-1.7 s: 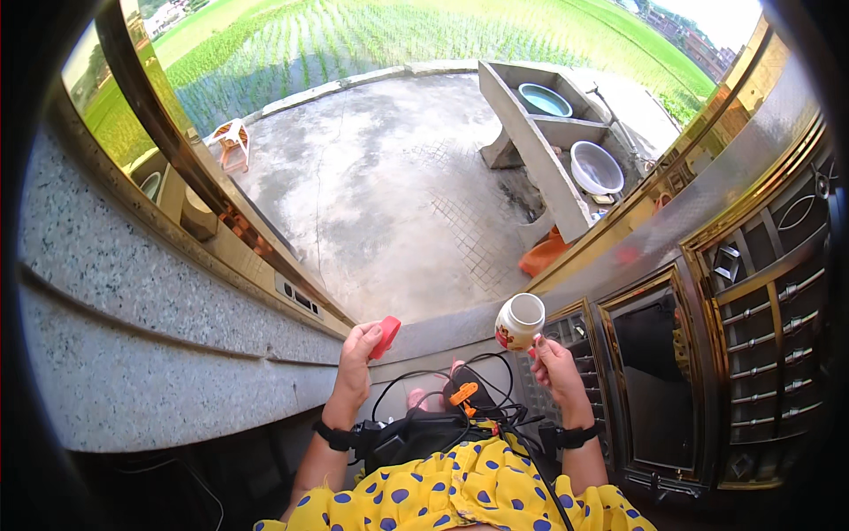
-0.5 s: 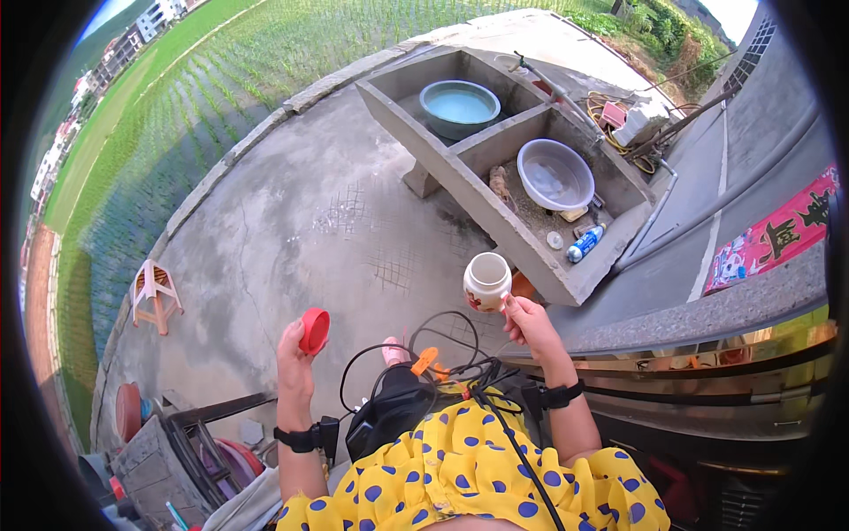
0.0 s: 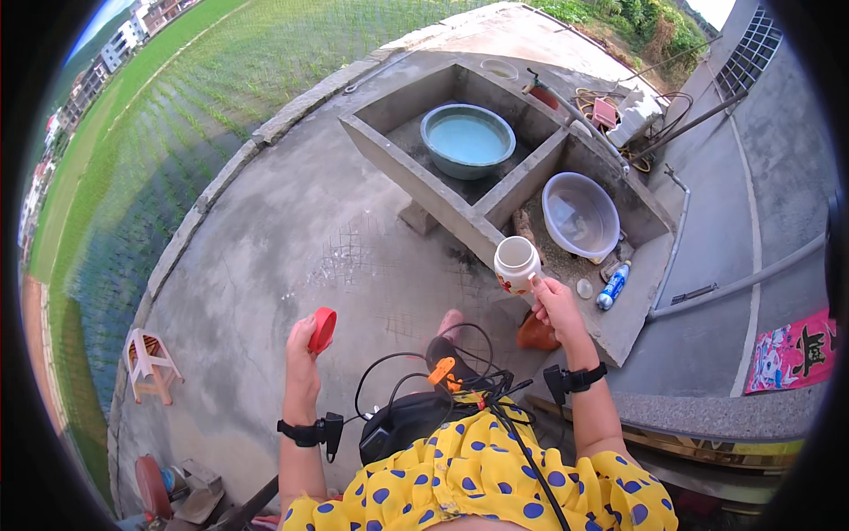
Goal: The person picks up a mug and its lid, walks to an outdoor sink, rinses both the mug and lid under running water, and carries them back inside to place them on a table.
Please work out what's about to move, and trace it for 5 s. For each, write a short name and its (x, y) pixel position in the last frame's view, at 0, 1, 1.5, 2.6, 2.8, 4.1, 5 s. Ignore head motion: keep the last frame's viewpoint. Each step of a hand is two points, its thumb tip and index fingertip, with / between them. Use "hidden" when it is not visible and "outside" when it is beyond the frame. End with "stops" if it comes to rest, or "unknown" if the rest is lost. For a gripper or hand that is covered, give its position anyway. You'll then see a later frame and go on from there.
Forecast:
white bear-print mug with red handle: (517, 265) (497, 109) (504, 101) (554, 123) (556, 126) (557, 135) (558, 119)
red round mug lid: (322, 331) (421, 104) (446, 101) (477, 106) (478, 107) (488, 109) (493, 111)
left hand: (307, 317)/(316, 312) (422, 92)/(425, 102) (448, 87)/(453, 100) (477, 93)/(486, 106) (478, 94)/(486, 107) (485, 97)/(495, 109) (489, 99)/(500, 110)
right hand: (535, 274)/(531, 292) (497, 130)/(506, 130) (508, 123)/(514, 128) (558, 141)/(548, 148) (561, 144)/(551, 151) (563, 153)/(555, 163) (574, 144)/(574, 153)

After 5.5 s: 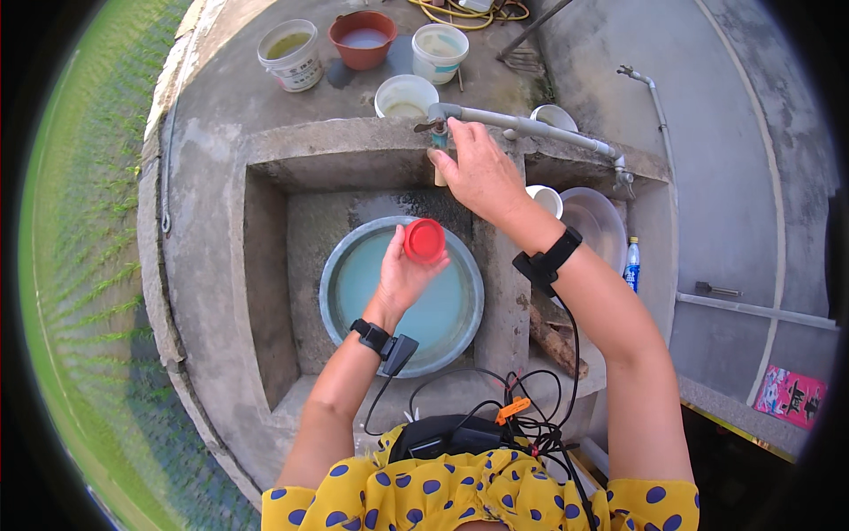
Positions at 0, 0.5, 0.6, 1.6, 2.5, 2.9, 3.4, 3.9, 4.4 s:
white bear-print mug with red handle: (545, 203) (545, 203) (545, 203) (545, 203) (545, 203) (545, 203) (545, 203) (539, 209) (513, 214)
red round mug lid: (424, 240) (429, 233) (428, 233) (426, 225) (431, 217) (435, 217) (422, 218) (429, 217) (394, 229)
left hand: (395, 224)/(426, 224) (402, 217)/(434, 217) (403, 217)/(434, 216) (409, 215)/(432, 211) (447, 239)/(414, 196) (435, 224)/(428, 206) (415, 208)/(430, 208) (415, 204)/(439, 208) (379, 219)/(402, 216)
right hand: (434, 152)/(451, 128) (410, 123)/(431, 117) (412, 126)/(431, 116) (434, 246)/(439, 231) (447, 213)/(443, 221) (442, 218)/(434, 228) (518, 291)/(524, 287) (535, 247)/(553, 228) (516, 235)/(522, 238)

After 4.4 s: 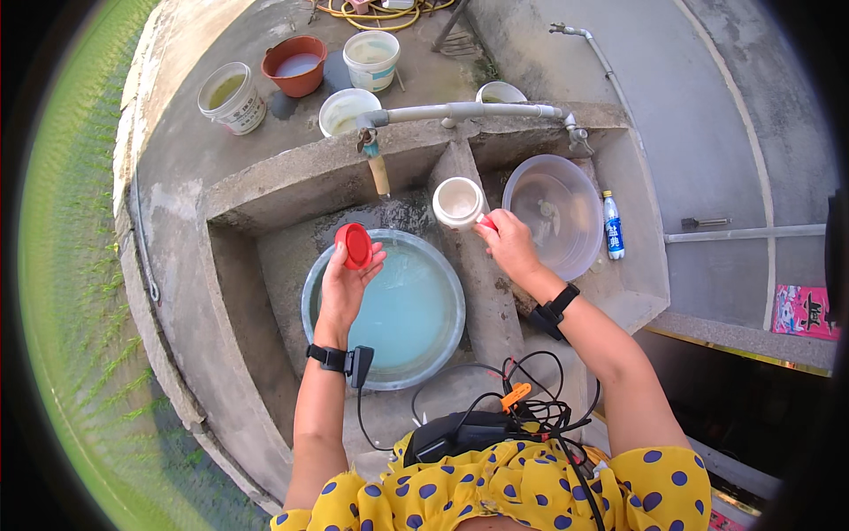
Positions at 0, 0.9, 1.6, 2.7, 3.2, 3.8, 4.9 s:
white bear-print mug with red handle: (459, 203) (380, 232) (379, 238) (373, 256) (375, 239) (386, 233) (398, 241)
red round mug lid: (354, 246) (332, 272) (329, 277) hidden (330, 279) (342, 267) (334, 270)
left hand: (337, 240)/(361, 231) (317, 268)/(335, 255) (313, 272)/(333, 258) unknown
right hand: (477, 221)/(485, 222) (408, 221)/(411, 227) (410, 222)/(414, 233) (415, 267)/(415, 263) (409, 240)/(413, 236) (410, 206)/(415, 221) (397, 229)/(406, 241)

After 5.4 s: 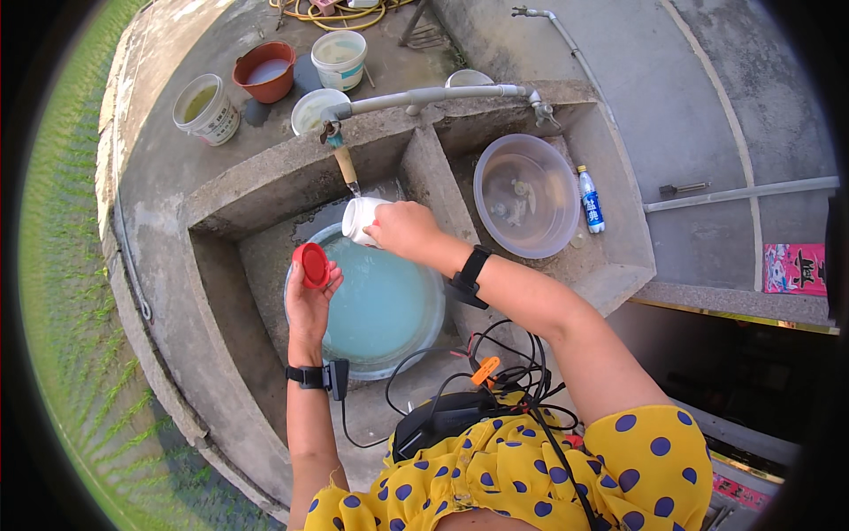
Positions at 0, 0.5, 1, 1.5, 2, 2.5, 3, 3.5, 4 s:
white bear-print mug with red handle: (365, 220) (385, 251) (312, 250) (273, 169) (304, 167) (380, 229) (375, 223) (378, 213) (358, 250)
red round mug lid: (312, 264) (305, 272) (270, 292) (269, 301) (278, 293) (285, 292) (303, 284) stops
left hand: (294, 260)/(314, 247) (285, 270)/(305, 255) (246, 294)/(271, 274) (247, 302)/(270, 284) (255, 294)/(280, 275) (265, 294)/(287, 272) (281, 283)/(302, 263) (280, 282)/(305, 263) (278, 282)/(301, 257)
right hand: (367, 227)/(383, 224) (397, 294)/(393, 286) (332, 235)/(341, 226) (293, 142)/(301, 153) (327, 142)/(334, 154) (388, 210)/(404, 222) (396, 202)/(393, 220) (399, 197)/(389, 212) (362, 236)/(384, 237)

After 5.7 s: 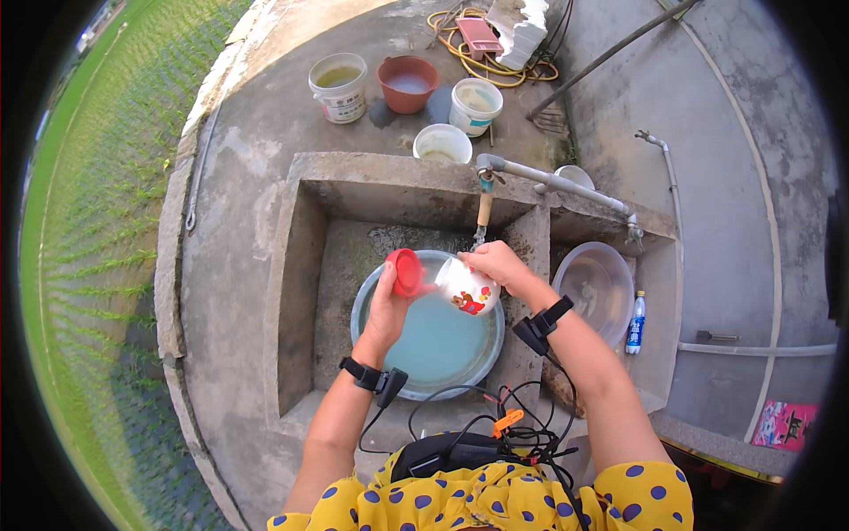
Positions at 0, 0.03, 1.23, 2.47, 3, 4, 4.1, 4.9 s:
white bear-print mug with red handle: (467, 285) (469, 288) (530, 253) (504, 227) (508, 242) (504, 318) (505, 321) (515, 326)
red round mug lid: (406, 272) (407, 272) (474, 259) (439, 263) (433, 270) (396, 333) (390, 332) (349, 338)
left hand: (388, 260)/(414, 255) (390, 259)/(416, 255) (478, 260)/(472, 247) (440, 263)/(436, 252) (436, 272)/(431, 259) (411, 337)/(384, 317) (404, 335)/(380, 317) (336, 322)/(350, 318)
right hand: (461, 255)/(473, 267) (460, 259)/(473, 271) (512, 194)/(525, 195) (475, 175)/(493, 173) (478, 192)/(497, 191) (483, 345)/(479, 338) (486, 348)/(482, 344) (517, 285)/(523, 290)

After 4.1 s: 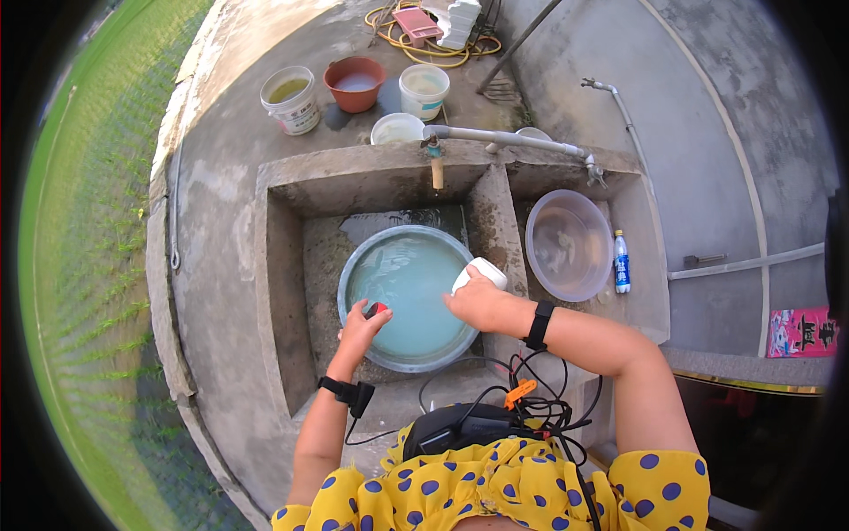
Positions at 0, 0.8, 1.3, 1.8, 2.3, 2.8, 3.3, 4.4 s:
white bear-print mug with red handle: (482, 276) (488, 275) (491, 186) (474, 170) (466, 173) (463, 174) (462, 175) (435, 276)
red round mug lid: (377, 311) (340, 325) (339, 322) (338, 324) (342, 327) (344, 324) (344, 328) (376, 280)
left hand: (389, 309)/(366, 299) (324, 311)/(338, 307) (326, 311)/(335, 306) (325, 314)/(334, 309) (330, 316)/(339, 310) (332, 314)/(339, 308) (332, 316)/(339, 311) (360, 276)/(378, 253)
right hand: (469, 306)/(465, 303) (480, 235)/(488, 239) (433, 159)/(471, 156) (417, 147)/(451, 141) (425, 144)/(440, 141) (425, 143)/(438, 140) (428, 145)/(438, 142) (431, 249)/(436, 248)

